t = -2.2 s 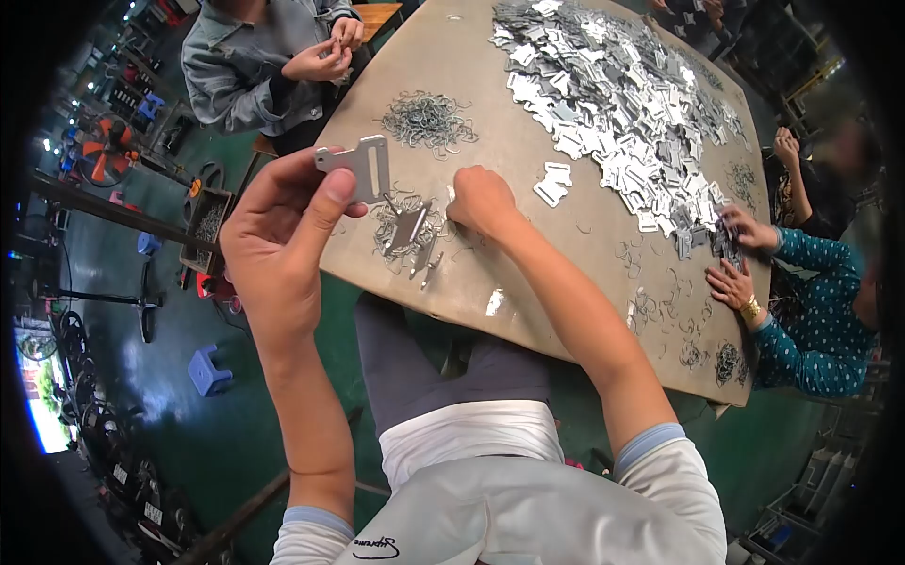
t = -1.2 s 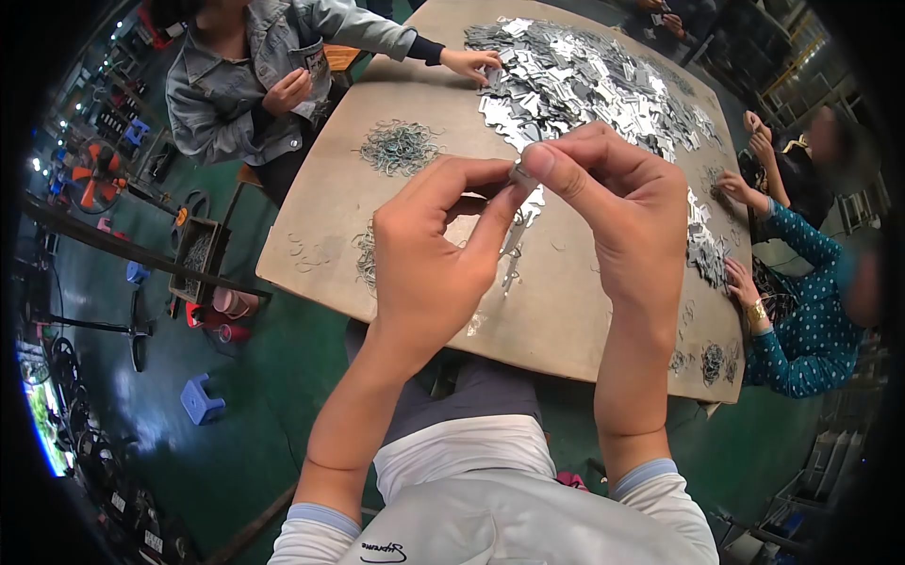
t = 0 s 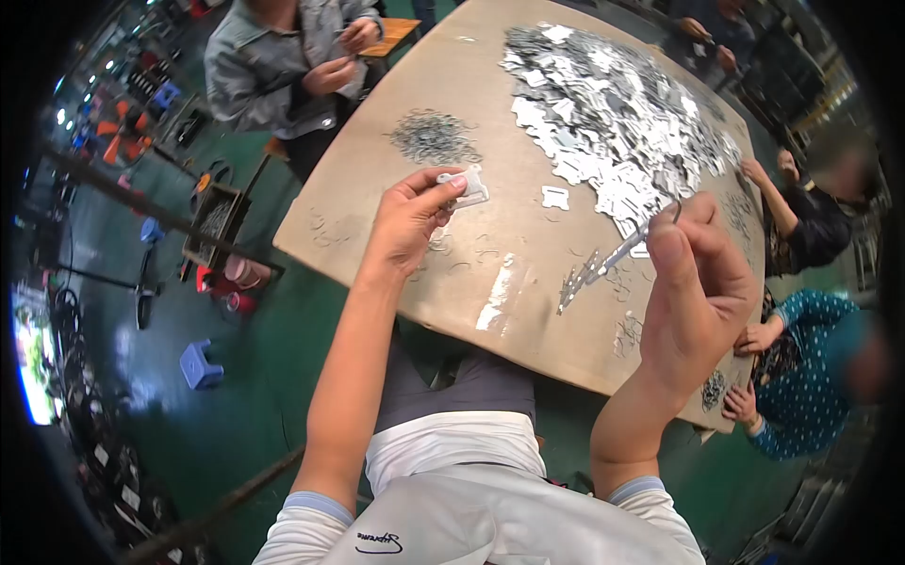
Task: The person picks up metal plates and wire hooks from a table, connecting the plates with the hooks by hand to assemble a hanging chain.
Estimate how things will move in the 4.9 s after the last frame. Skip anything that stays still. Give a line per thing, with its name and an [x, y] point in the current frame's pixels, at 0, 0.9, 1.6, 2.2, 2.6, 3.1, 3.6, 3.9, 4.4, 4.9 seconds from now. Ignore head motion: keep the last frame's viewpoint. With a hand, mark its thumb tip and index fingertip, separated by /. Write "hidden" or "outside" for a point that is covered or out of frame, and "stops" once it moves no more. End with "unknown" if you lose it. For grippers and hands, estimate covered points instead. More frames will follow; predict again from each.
chain of metal plates and hooks: [601, 268] [325, 358] [349, 315] [375, 308] [365, 311] [366, 328] [376, 349] [384, 348] [377, 347] [373, 350]
slotted metal plate: [465, 186] [275, 303] [315, 287] [325, 299] [318, 303] [345, 320] [371, 329] [376, 330] [370, 333] [368, 332]
slotted metal plate: [556, 198] [556, 198] [556, 198] [542, 208] stops
curved wire hook: [670, 210] [317, 318] hidden hidden hidden hidden hidden hidden hidden hidden
curved wire hook: hidden hidden hidden hidden hidden hidden [397, 298] [373, 318] hidden hidden
left hand: [459, 188]/[456, 173] [272, 320]/[258, 309] [309, 296]/[295, 285] [317, 309]/[305, 299] [310, 313]/[299, 301] [337, 330]/[326, 316] [362, 339]/[354, 327] [374, 344]/[367, 330] [362, 344]/[353, 333] [361, 346]/[354, 335]
right hand: [649, 242]/[665, 221] [320, 337]/[319, 320] [456, 271]/[468, 253] [550, 198]/[553, 191] [489, 239]/[488, 232] [468, 249]/[469, 244] [408, 311]/[403, 301] [383, 326]/[379, 316] [460, 247]/[465, 244] [440, 250]/[450, 246]

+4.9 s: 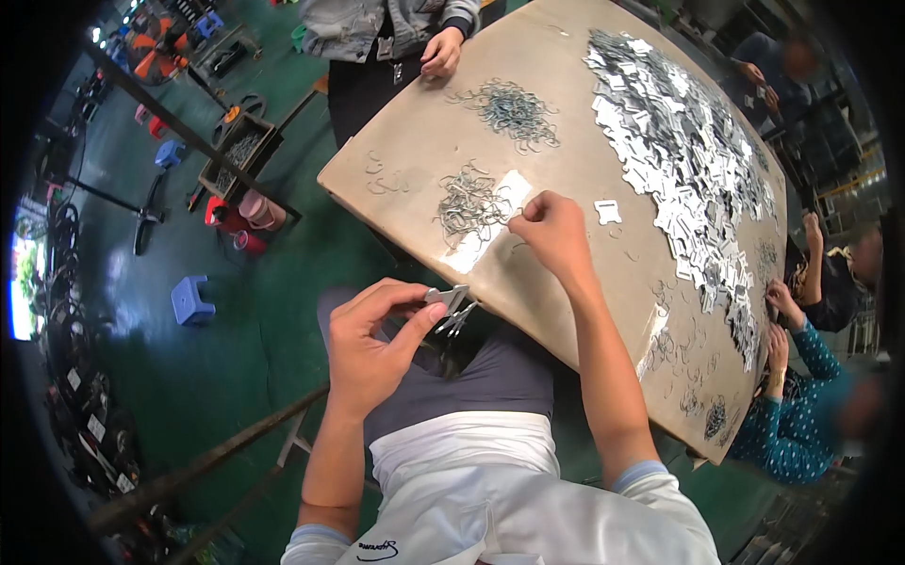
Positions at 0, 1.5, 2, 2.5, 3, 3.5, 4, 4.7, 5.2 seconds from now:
chain of metal plates and hooks: [454, 318] [530, 335] [507, 323] [451, 313] [464, 302] [463, 297] [460, 286] [438, 291] [441, 285]
slotted metal plate: [608, 212] [615, 212] [513, 201] [431, 251] [451, 266] [462, 274] [436, 266] [423, 266] [437, 266]
left hand: [439, 311]/[432, 296] [608, 212]/[604, 194] [520, 200]/[516, 186] [440, 269]/[437, 234] [452, 287]/[447, 252] [455, 285]/[452, 268] [432, 280]/[426, 264] [417, 280]/[414, 265] [432, 278]/[429, 262]
right hand: [516, 224]/[526, 223] [523, 354]/[545, 346] [507, 329]/[528, 324] [464, 314]/[479, 301] [470, 308]/[483, 299] [471, 307]/[481, 295] [529, 242]/[531, 238] [538, 215]/[537, 216] [539, 216]/[533, 217]

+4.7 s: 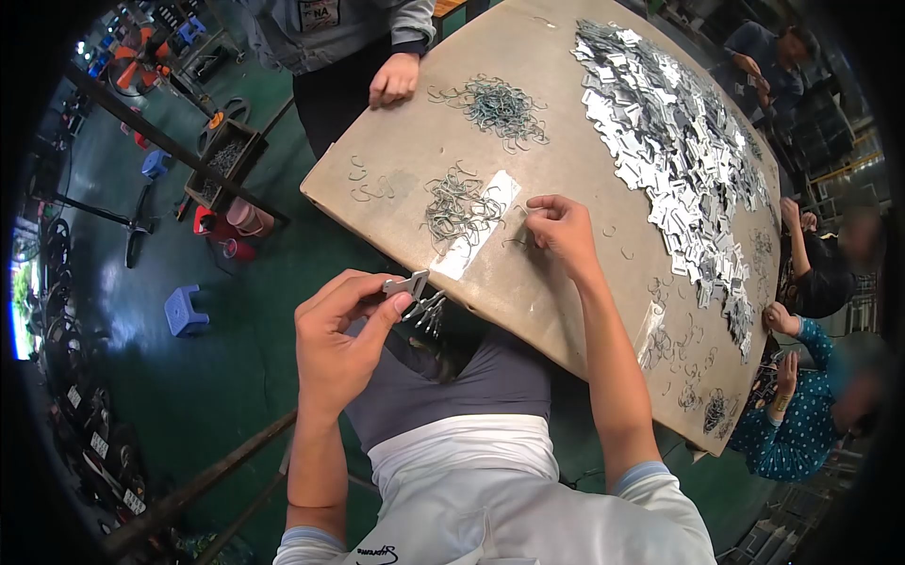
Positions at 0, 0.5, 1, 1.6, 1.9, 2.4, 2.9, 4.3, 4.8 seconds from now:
right hand: [528, 218]/[527, 219] [530, 221]/[523, 222] [510, 197]/[506, 184] [482, 180]/[486, 180] [487, 177]/[488, 177] [519, 200]/[512, 201] [491, 233]/[494, 227] [514, 216]/[508, 209] [548, 231]/[554, 227]

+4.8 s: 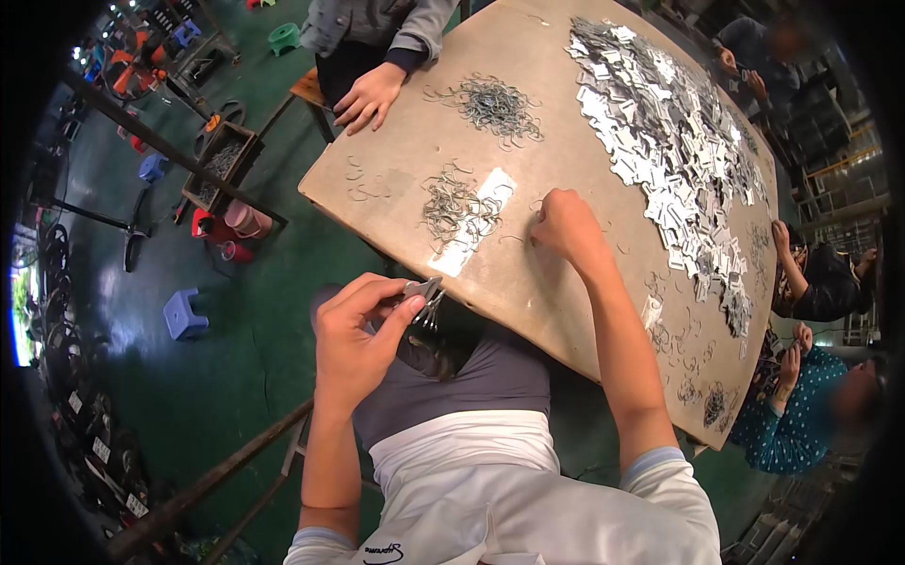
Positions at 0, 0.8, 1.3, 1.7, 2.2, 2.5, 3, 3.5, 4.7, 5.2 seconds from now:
chain of metal plates and hooks: [428, 307] [439, 303] [443, 300] [457, 293] [471, 308] [487, 316] [482, 349] [485, 338] [429, 327] [428, 296]
slotted metal plate: [423, 290] [448, 287] [448, 285] hidden hidden hidden hidden hidden hidden hidden
slotted metal plate: hidden hidden hidden hidden hidden hidden hidden [576, 153] [411, 279] [419, 275]
curved wire hook: hidden [474, 248] [463, 269] [466, 271] [472, 285] [496, 295] hidden hidden hidden hidden
left hand: [415, 301]/[413, 288] [440, 300]/[435, 283] [444, 300]/[442, 285] [452, 301]/[451, 286] [469, 314]/[469, 298] [447, 304]/[454, 270] [621, 184]/[623, 167] [581, 162]/[576, 151] [413, 291]/[414, 275] [411, 282]/[413, 271]
right hand: [544, 227]/[550, 223] [487, 266]/[478, 246] [471, 282]/[467, 270] [475, 286]/[471, 273] [481, 302]/[478, 289] [493, 328]/[495, 310] [485, 361]/[486, 347] [484, 351]/[484, 337] [441, 327]/[437, 313] [447, 307]/[443, 286]

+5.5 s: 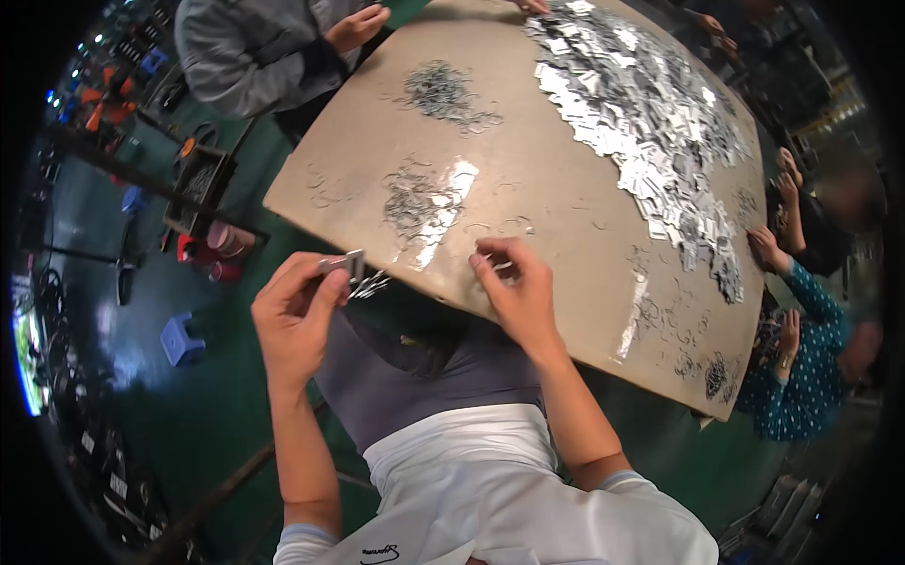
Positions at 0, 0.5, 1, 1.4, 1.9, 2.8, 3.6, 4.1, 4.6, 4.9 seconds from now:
chain of metal plates and hooks: [366, 285] [380, 297] [374, 298] [367, 307] [380, 307] [388, 300] [386, 319] [426, 325] [452, 319] [432, 306]
slotted metal plate: [344, 266] [324, 271] [332, 279] [340, 284] [373, 287] hidden hidden hidden hidden hidden
slotted metal plate: hidden [621, 172] [587, 185] [555, 198] [555, 198] [555, 198] [555, 198] [555, 198] [532, 175] [426, 183]
curved wire hook: hidden hidden hidden hidden [428, 227] [387, 271] [403, 297] hidden hidden hidden
left hand: [342, 274]/[343, 262] [320, 279]/[319, 266] [329, 288]/[328, 274] [337, 294]/[336, 283] [366, 299]/[367, 288] [390, 301]/[386, 283] [392, 320]/[399, 292] [520, 193]/[512, 187] [537, 190]/[526, 171] [416, 183]/[420, 185]
right hand: [477, 262]/[481, 249] [612, 177]/[635, 176] [517, 203]/[523, 194] [479, 232]/[485, 225] [432, 238]/[433, 216] [397, 288]/[403, 272] [401, 312]/[431, 325] [430, 338]/[470, 360] [454, 326]/[495, 342] [438, 308]/[470, 328]

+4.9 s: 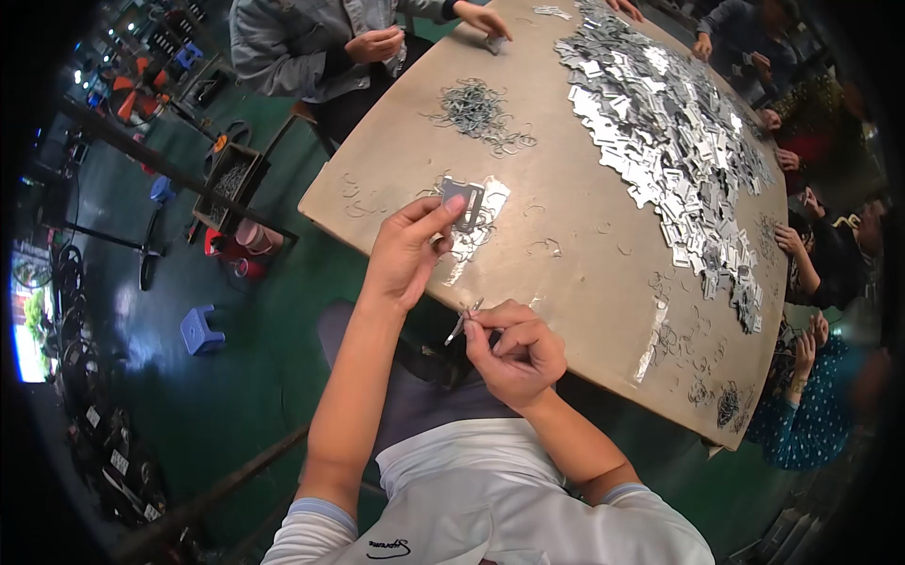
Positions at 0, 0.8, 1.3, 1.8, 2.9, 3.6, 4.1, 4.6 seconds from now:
chain of metal plates and hooks: [461, 322] [446, 309] [431, 318] [416, 325] [416, 315] [408, 289] [413, 289] [458, 319]
slotted metal plate: [462, 203] [442, 290] [395, 305] [351, 314] [413, 283] [409, 272] hidden hidden
slotted metal plate: hidden hidden hidden [504, 312] hidden hidden hidden [507, 181]
curved wire hook: hidden hidden hidden hidden [481, 201] [405, 264] [420, 264] hidden
left hand: [452, 203]/[456, 204] [435, 302]/[428, 285] [397, 313]/[382, 292] [358, 323]/[346, 300] [398, 289]/[394, 272] [404, 286]/[398, 270] [420, 288]/[412, 267] [541, 178]/[535, 164]
right hand: [467, 324]/[496, 345] [453, 309]/[477, 322] [426, 342]/[451, 335] [470, 300]/[493, 287] [494, 210]/[488, 189] [415, 281]/[424, 244] [427, 279]/[443, 269] [459, 326]/[508, 324]

